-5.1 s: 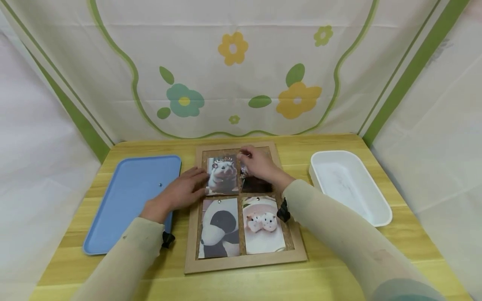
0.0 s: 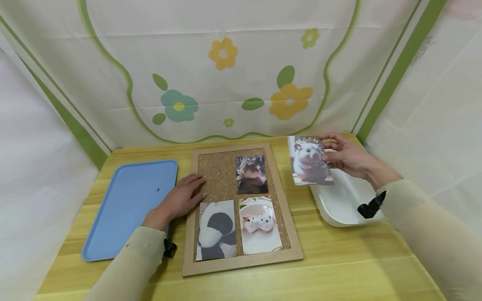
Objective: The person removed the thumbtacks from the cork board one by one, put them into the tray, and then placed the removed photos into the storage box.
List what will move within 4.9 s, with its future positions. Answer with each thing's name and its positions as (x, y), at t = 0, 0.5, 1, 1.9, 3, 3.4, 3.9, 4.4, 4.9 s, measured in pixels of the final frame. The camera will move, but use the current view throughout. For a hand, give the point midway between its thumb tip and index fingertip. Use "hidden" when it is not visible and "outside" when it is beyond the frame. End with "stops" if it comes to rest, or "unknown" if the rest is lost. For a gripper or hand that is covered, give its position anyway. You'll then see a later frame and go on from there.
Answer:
white hamster photo: (310, 161) (339, 168) (338, 175) (334, 181) (333, 190) stops
right hand: (321, 148) (351, 153) (349, 158) (340, 166) (338, 158) (320, 145) (276, 171) (271, 186) (275, 191)

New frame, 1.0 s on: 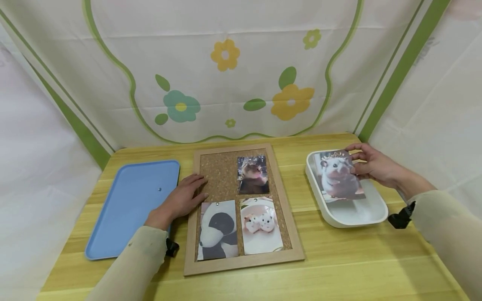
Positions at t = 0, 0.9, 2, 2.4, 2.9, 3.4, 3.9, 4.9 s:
white hamster photo: (340, 176) (336, 182) (334, 190) stops
left hand: (205, 187) (205, 187) (206, 188) (207, 187) (208, 187) (209, 187) (209, 188) (223, 179)
right hand: (350, 159) (341, 167) (340, 159) (321, 146) (277, 172) (272, 187) (276, 191) (271, 188)

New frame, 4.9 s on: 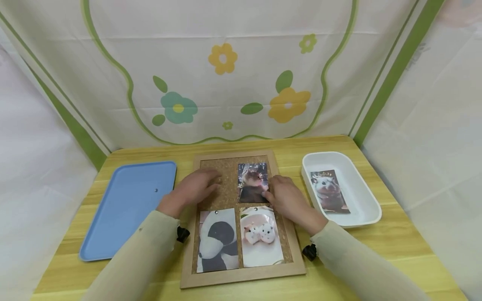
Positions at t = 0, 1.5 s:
left hand: (219, 180) (246, 161)

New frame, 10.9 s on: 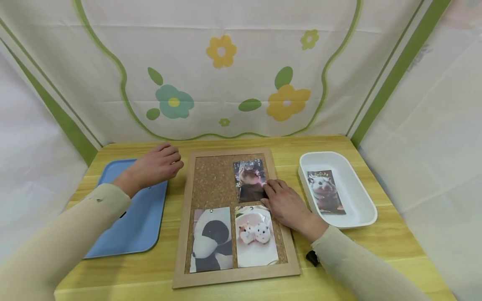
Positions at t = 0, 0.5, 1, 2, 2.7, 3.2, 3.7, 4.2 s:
left hand: (174, 167) (147, 178) (135, 190) (140, 182) (148, 178) (188, 177) (217, 175) (231, 179)

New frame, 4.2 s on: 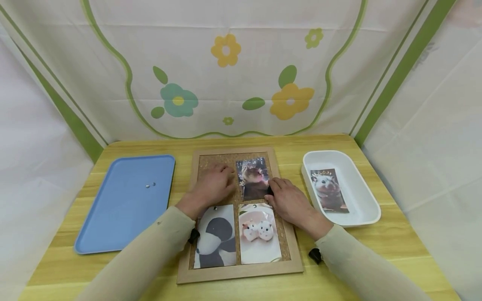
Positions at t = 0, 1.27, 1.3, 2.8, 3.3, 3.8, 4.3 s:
left hand: (234, 177) (246, 184) (246, 185) unknown
right hand: (268, 189) (269, 175) (270, 174) (269, 142) (269, 149) (266, 164) (265, 164)

